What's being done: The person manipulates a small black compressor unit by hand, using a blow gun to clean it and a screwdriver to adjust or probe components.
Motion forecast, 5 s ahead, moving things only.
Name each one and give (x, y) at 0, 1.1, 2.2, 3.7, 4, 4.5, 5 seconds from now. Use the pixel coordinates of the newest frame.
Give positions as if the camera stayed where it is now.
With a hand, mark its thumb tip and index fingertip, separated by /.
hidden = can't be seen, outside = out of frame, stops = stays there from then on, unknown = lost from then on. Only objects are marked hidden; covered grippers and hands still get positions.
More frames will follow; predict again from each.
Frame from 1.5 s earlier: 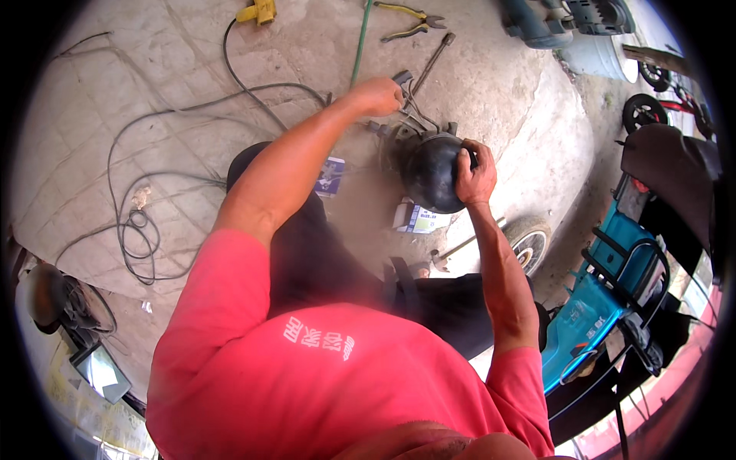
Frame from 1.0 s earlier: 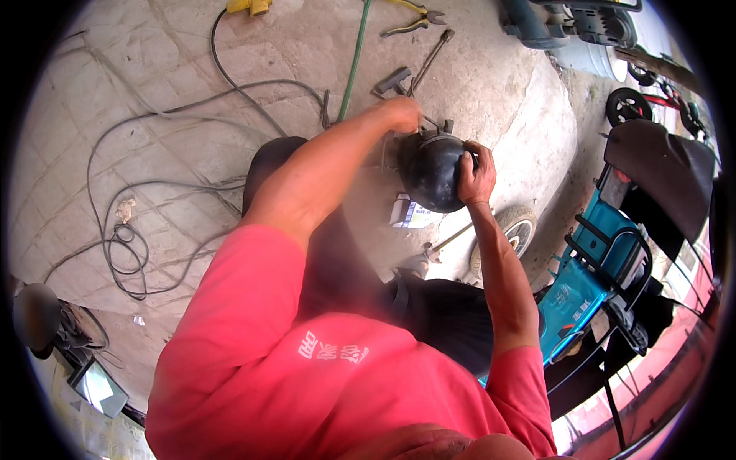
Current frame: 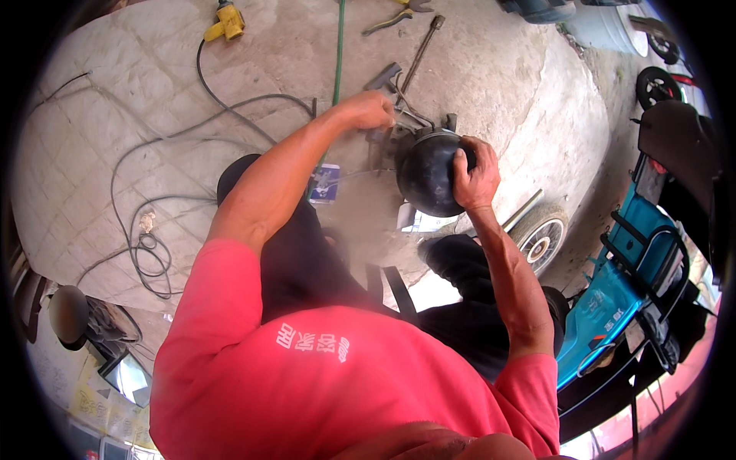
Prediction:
left hand: (388, 125)/(387, 125) (388, 115)/(384, 112) (396, 96)/(395, 77) (408, 93)/(398, 71) (406, 83)/(399, 73) (404, 76)/(402, 73) (405, 77)/(403, 73)

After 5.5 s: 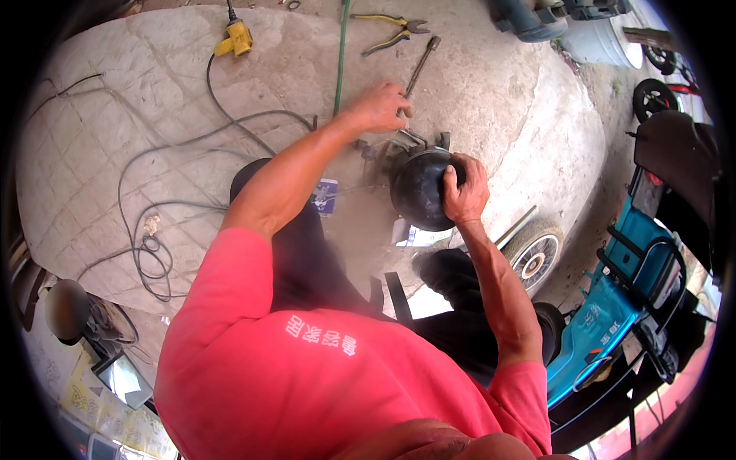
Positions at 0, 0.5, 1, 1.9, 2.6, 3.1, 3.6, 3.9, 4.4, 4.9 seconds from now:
left hand: (403, 122)/(405, 114) (403, 132)/(407, 129) (403, 131)/(407, 130) (407, 132)/(416, 130) (405, 137)/(424, 135) (404, 134)/(420, 133) (382, 130)/(386, 129) (379, 139)/(383, 137) (380, 138)/(385, 136) (369, 133)/(372, 128)

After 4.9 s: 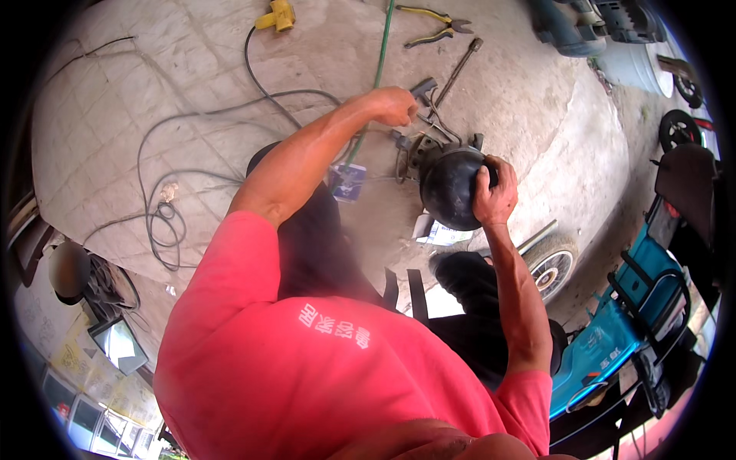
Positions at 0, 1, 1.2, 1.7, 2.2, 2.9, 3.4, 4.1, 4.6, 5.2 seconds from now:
thin bent metal wrench: (431, 123) (423, 120) (424, 121) (427, 104) (431, 107) stops
left hand: (403, 124)/(406, 120) (382, 125)/(383, 124) (397, 112)/(402, 108) (405, 102)/(410, 91) (412, 106)/(413, 98) (416, 111)/(413, 106) (420, 112)/(415, 108) (420, 113)/(416, 108) (417, 104)/(414, 100) unknown

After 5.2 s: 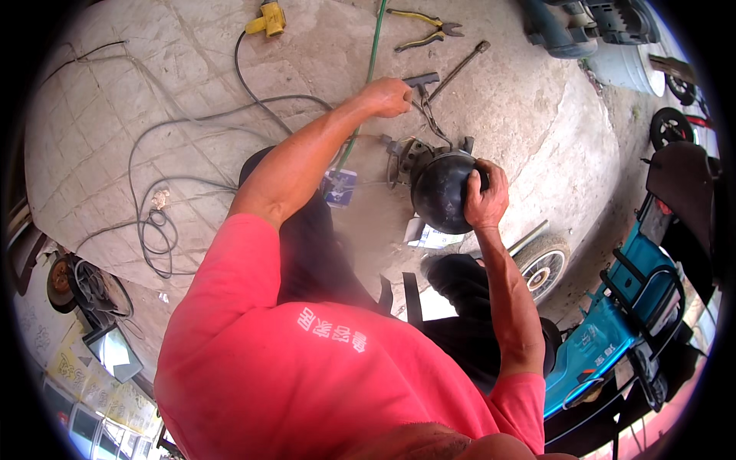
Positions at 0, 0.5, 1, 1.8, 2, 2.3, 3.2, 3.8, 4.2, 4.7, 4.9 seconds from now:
black domed compressor unit: (446, 192) (441, 189) (445, 189) (446, 189) (447, 196) (454, 199) (463, 205) (459, 209) stops
thin bent metal wrench: (421, 116) (419, 117) (439, 134) hidden hidden hidden (433, 122) stops
right hand: (474, 172)/(480, 162) (472, 173)/(479, 163) (473, 172)/(477, 164) (474, 171)/(478, 162) (473, 169)/(477, 162) (474, 162)/(477, 158) (460, 152)/(464, 152) (454, 157)/(455, 149) (452, 156)/(453, 150) (455, 147)/(464, 144) (465, 144)/(475, 143)

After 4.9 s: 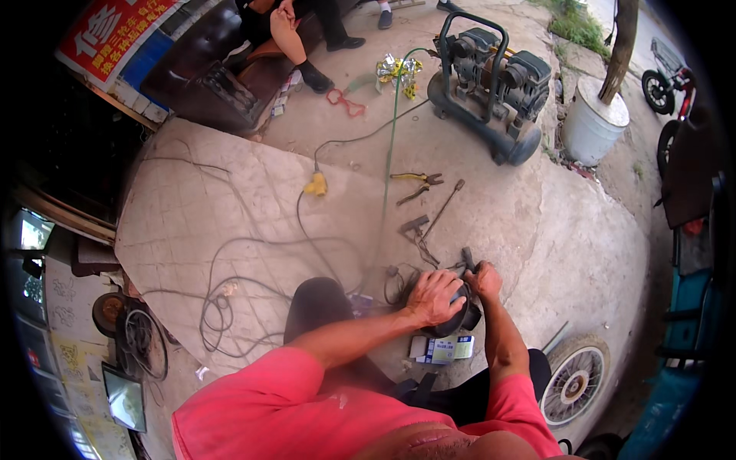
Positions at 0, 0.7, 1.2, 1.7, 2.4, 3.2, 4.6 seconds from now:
screwdriver with dark T-shaped handle: (468, 260) (503, 254) (499, 260) (501, 261) (496, 260) (488, 259) (487, 260)
right hand: (469, 271)/(479, 270) (502, 259)/(492, 259) (489, 253)/(486, 260) (489, 255)/(486, 260) (486, 255)/(484, 260) stops

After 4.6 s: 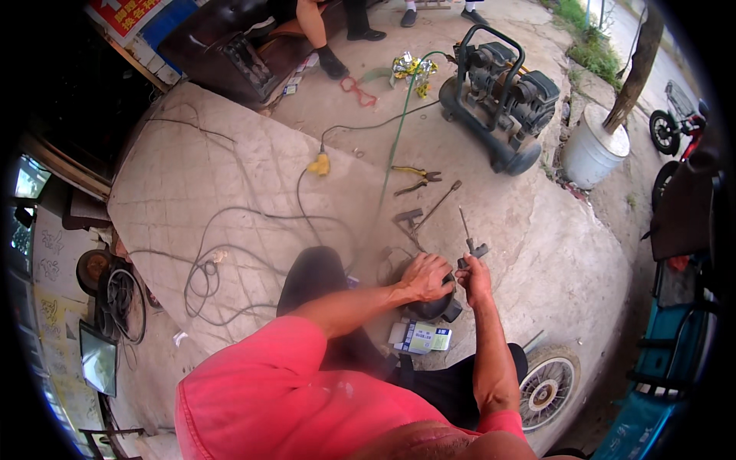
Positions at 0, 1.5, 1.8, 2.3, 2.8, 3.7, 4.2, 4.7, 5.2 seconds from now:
screwdriver with dark T-shaped handle: (474, 253) (466, 252) (466, 253) (465, 253) (465, 251) (468, 262) (465, 248) (464, 267) (382, 253)
left hand: (451, 286)/(448, 270) (450, 285)/(447, 270) (451, 285)/(447, 271) (451, 283)/(447, 270) (448, 286)/(449, 270) (445, 285)/(443, 270) (445, 280)/(441, 266) (466, 226)/(468, 242) (395, 239)/(390, 251)
right hand: (467, 254)/(464, 258) (460, 252)/(459, 258) (458, 254)/(458, 259) (458, 255)/(457, 260) (454, 255)/(451, 258) (460, 263)/(459, 270) (459, 248)/(456, 256) (459, 282)/(460, 283) (465, 310)/(461, 320)

